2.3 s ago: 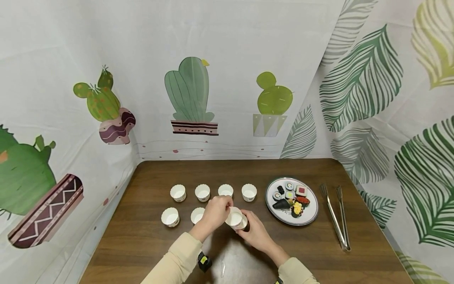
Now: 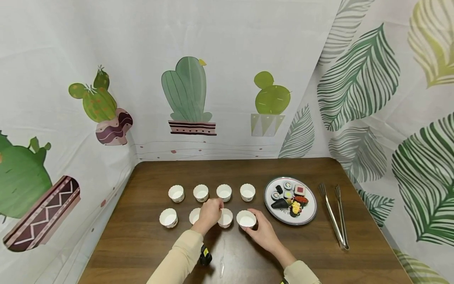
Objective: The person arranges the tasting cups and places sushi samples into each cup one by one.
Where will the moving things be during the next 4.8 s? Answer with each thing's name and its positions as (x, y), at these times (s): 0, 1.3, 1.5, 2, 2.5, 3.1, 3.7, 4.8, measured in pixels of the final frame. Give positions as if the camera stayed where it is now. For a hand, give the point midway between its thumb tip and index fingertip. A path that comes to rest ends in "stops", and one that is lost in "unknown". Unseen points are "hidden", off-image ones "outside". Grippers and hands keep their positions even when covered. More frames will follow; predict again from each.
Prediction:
left hand: (222, 210) (220, 210) (219, 209) (211, 210) (200, 207) (188, 204) (179, 202) (177, 192)
right hand: (248, 220) (253, 217) (253, 217) (253, 216) (255, 216) (257, 215) (259, 215) (268, 217)

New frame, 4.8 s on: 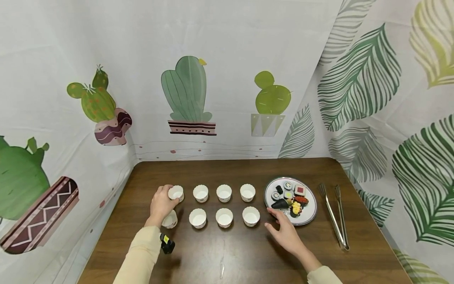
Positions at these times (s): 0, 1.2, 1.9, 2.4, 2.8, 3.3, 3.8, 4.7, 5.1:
right hand: (269, 218) (306, 214) (333, 217) (341, 221) (342, 222) (342, 223) (343, 224) (348, 223) (349, 224)

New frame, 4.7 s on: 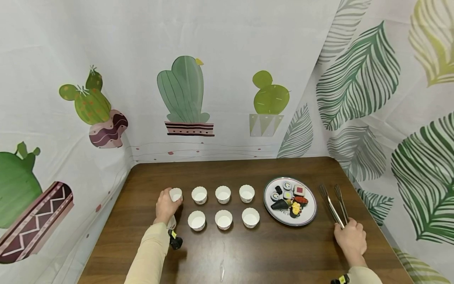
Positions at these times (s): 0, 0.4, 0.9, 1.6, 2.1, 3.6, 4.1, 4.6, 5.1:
metal tongs: (338, 213) (339, 213) (341, 211) (338, 202) (332, 200) (319, 200) (317, 198) stops
right hand: (348, 223) (349, 223) (351, 221) (351, 213) (346, 209) (335, 209) (333, 207) stops

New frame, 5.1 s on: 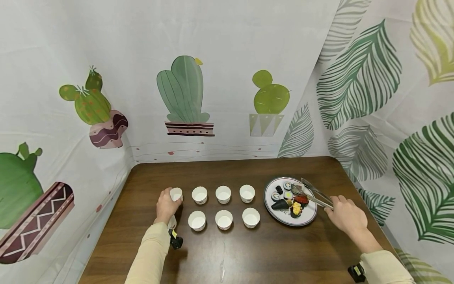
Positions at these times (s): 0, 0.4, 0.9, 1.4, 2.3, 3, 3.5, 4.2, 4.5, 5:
metal tongs: (317, 196) (316, 196) (316, 195) (316, 194) (306, 188) (289, 184) (277, 180) (257, 178) (248, 178) (230, 181)
square sushi roll with red center: (299, 189) (298, 188) (298, 187) (297, 185) (286, 180) (271, 177) (259, 174) (239, 173) (230, 175) (212, 178)
right hand: (332, 206) (332, 206) (331, 205) (331, 203) (321, 195) (305, 190) (293, 185) (272, 181) (262, 182) (243, 185)

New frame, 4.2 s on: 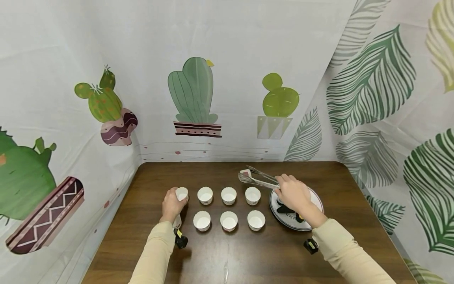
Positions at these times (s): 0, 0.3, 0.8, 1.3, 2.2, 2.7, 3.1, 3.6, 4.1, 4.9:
metal tongs: (264, 180) (254, 180) (237, 182) (222, 183) (205, 186) (200, 188) (198, 189) (197, 190) (198, 188) (204, 188)
square sushi roll with red center: (245, 174) (237, 176) (218, 179) (204, 182) (188, 185) (184, 189) (182, 190) (182, 192) stops
right hand: (278, 184) (268, 185) (250, 186) (235, 186) (218, 188) (214, 191) (211, 192) (211, 194) (212, 192) (217, 192)

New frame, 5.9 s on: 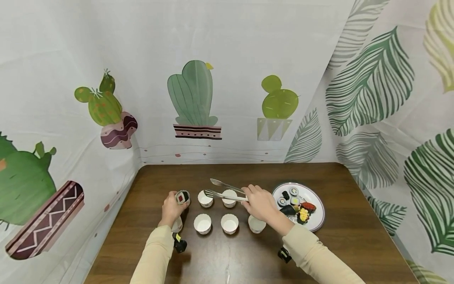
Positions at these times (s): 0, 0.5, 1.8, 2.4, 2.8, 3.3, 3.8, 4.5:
metal tongs: (230, 192) (248, 189) (300, 192) (311, 194) stops
right hand: (244, 196) (262, 194) (316, 200) (328, 204) stops

